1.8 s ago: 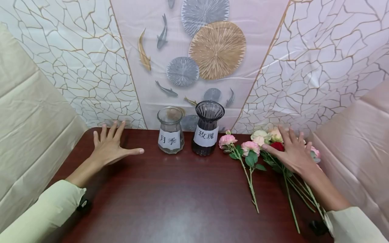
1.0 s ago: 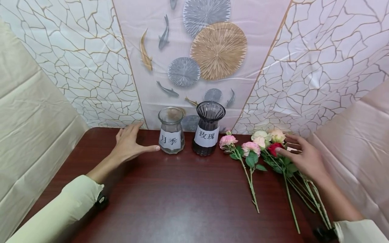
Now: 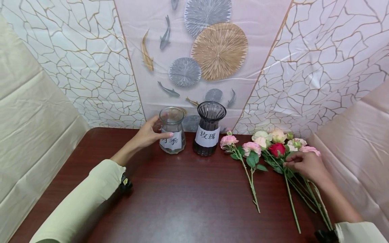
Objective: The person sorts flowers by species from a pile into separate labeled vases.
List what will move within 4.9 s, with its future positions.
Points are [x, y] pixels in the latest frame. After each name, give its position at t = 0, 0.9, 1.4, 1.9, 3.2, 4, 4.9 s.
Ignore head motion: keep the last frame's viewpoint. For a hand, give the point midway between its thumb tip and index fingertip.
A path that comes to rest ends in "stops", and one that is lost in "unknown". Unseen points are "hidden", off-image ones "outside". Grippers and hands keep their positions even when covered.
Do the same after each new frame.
red rose: [282, 159] [283, 158] [282, 158] [281, 157] [270, 153] [271, 146] [269, 153]
peach long-stemmed rose: [285, 173] [285, 173] [282, 171] [282, 170] [269, 160] [269, 151] [264, 161]
right hand: [288, 163] [290, 168] [291, 170] [290, 170] [284, 154] [282, 150] [277, 158]

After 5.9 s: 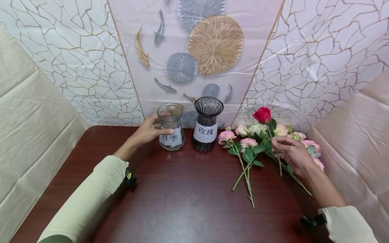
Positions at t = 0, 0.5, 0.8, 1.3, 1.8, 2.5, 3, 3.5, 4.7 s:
red rose: [269, 134] [275, 127] [275, 125] [273, 124] [263, 123] [248, 118] [245, 121] [245, 120] [273, 134]
right hand: [274, 141] [276, 133] [272, 130] [269, 128] [259, 125] [244, 120] [242, 123] [242, 122] [274, 137]

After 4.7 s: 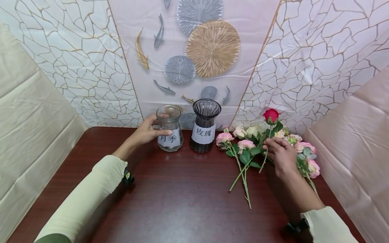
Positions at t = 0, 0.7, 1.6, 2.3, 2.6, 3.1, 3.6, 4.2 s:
red rose: [269, 135] [276, 146] [271, 144] stops
pink two-bloom flower sprig: [239, 159] [239, 159] [239, 159] [239, 159] [239, 159] [239, 159] [239, 159] [230, 157]
peach long-stemmed rose: [254, 157] [254, 157] [254, 157] [255, 155] [260, 156] [265, 158] [262, 157] [262, 157]
right hand: [270, 138] [279, 149] [267, 147] [253, 152] [261, 152] [267, 155] [255, 163] [240, 165]

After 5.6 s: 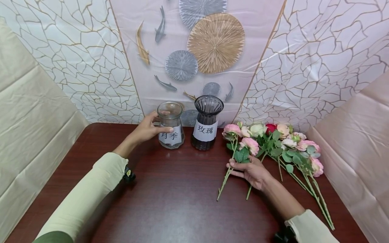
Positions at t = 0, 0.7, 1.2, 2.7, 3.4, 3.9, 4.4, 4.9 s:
pink two-bloom flower sprig: [236, 154] [240, 147] [243, 140] [249, 120] [248, 107] [239, 101] [224, 99] [208, 101]
right hand: [235, 160] [237, 151] [240, 142] [243, 118] [239, 104] [231, 98] [220, 98] [199, 100]

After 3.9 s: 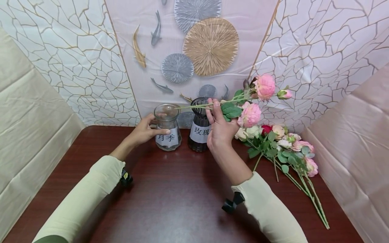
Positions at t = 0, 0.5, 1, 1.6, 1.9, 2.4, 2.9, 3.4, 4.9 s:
pink two-bloom flower sprig: [234, 103] [220, 101] [204, 102] [193, 101] [190, 101] [185, 101] [179, 101] [178, 104] [178, 109]
right hand: [227, 100] [216, 100] [195, 102] [183, 105] [184, 102] [183, 104] [177, 107] [170, 115] [182, 132]

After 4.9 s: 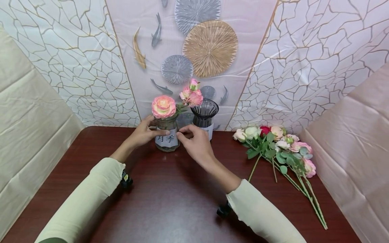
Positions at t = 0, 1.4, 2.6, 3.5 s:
right hand: [182, 133] [222, 143] [264, 146] [288, 150]

